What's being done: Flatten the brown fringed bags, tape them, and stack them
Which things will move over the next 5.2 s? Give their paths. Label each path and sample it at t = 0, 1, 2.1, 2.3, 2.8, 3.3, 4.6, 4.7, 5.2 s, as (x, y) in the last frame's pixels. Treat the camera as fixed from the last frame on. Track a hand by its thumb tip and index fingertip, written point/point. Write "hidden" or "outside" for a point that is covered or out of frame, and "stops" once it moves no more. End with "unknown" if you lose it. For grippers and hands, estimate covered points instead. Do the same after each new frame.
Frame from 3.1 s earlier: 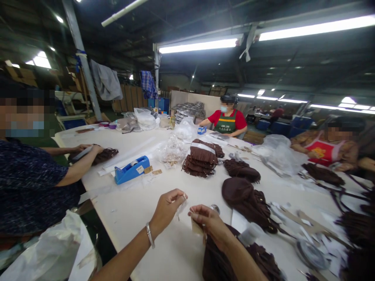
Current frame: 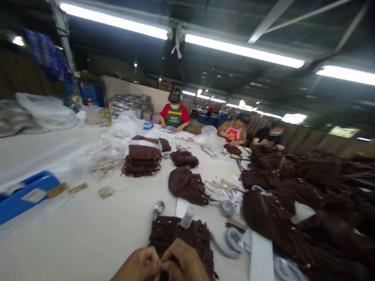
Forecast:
brown hang tag with string: hidden (143, 243) (138, 247) (136, 252) (136, 254) (136, 254) (139, 249) stops
left hand: (164, 266)/(157, 274) (146, 201)/(142, 199) (145, 214)/(147, 214) (143, 214)/(146, 214) (143, 214)/(145, 214) (142, 216)/(145, 214) (143, 219)/(147, 219) stops
right hand: (165, 265)/(163, 266) (160, 213)/(157, 216) (154, 218)/(152, 221) (150, 220)/(149, 223) (149, 220)/(148, 224) (148, 219)/(149, 222) (152, 219)/(148, 217) (151, 219)/(150, 216) (152, 215)/(150, 217)

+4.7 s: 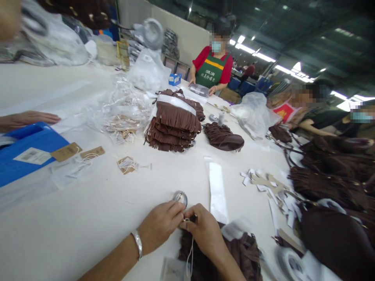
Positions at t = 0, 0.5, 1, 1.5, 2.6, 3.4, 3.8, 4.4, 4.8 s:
brown hang tag with string: (176, 271) (177, 277) (176, 277) (173, 267) (182, 230) (187, 211) (190, 210) (190, 208) (188, 209)
left hand: (177, 219)/(183, 219) (177, 216)/(181, 218) (177, 216)/(181, 219) (179, 221)/(180, 223) (182, 208)/(185, 210) (182, 197)/(183, 193) (191, 218)/(188, 217) (190, 219)/(184, 219) (183, 223)/(193, 212)
right hand: (188, 221)/(187, 218) (189, 217)/(187, 220) (193, 215)/(187, 214) (199, 203)/(194, 206) (196, 233)/(190, 232) (192, 212)/(189, 218) (192, 210)/(192, 221) (194, 211)/(192, 215) (191, 211)/(189, 204)

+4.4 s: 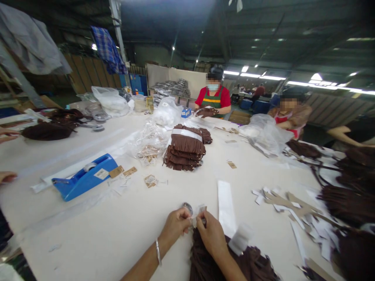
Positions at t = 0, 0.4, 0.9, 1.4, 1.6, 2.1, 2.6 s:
brown hang tag with string: (198, 216) (197, 217) (196, 220) (192, 219) (193, 222) (177, 228) (168, 244)
left hand: (197, 223)/(194, 225) (191, 223)/(200, 219) (195, 221)/(195, 216) (193, 226)/(196, 208) (193, 227)/(198, 216) (181, 222)/(179, 217) (166, 234)/(167, 233)
right hand: (201, 219)/(201, 224) (200, 221)/(199, 217) (202, 222)/(197, 216) (198, 223)/(192, 214) (195, 221)/(195, 224) (199, 229)/(203, 211) (197, 246)/(197, 223)

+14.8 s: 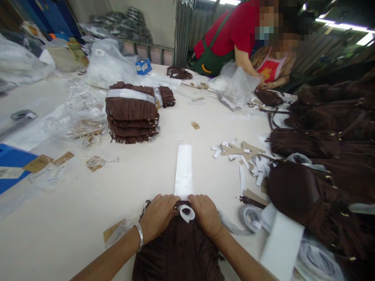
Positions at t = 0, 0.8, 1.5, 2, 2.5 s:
left hand: (177, 211)/(182, 204) (174, 210)/(182, 207) (177, 217)/(188, 208) (184, 242)/(193, 219) (193, 228)/(193, 222)
right hand: (192, 204)/(189, 201) (187, 219)/(181, 213) (191, 238)/(183, 222) (204, 224)/(200, 214) (209, 219)/(206, 217)

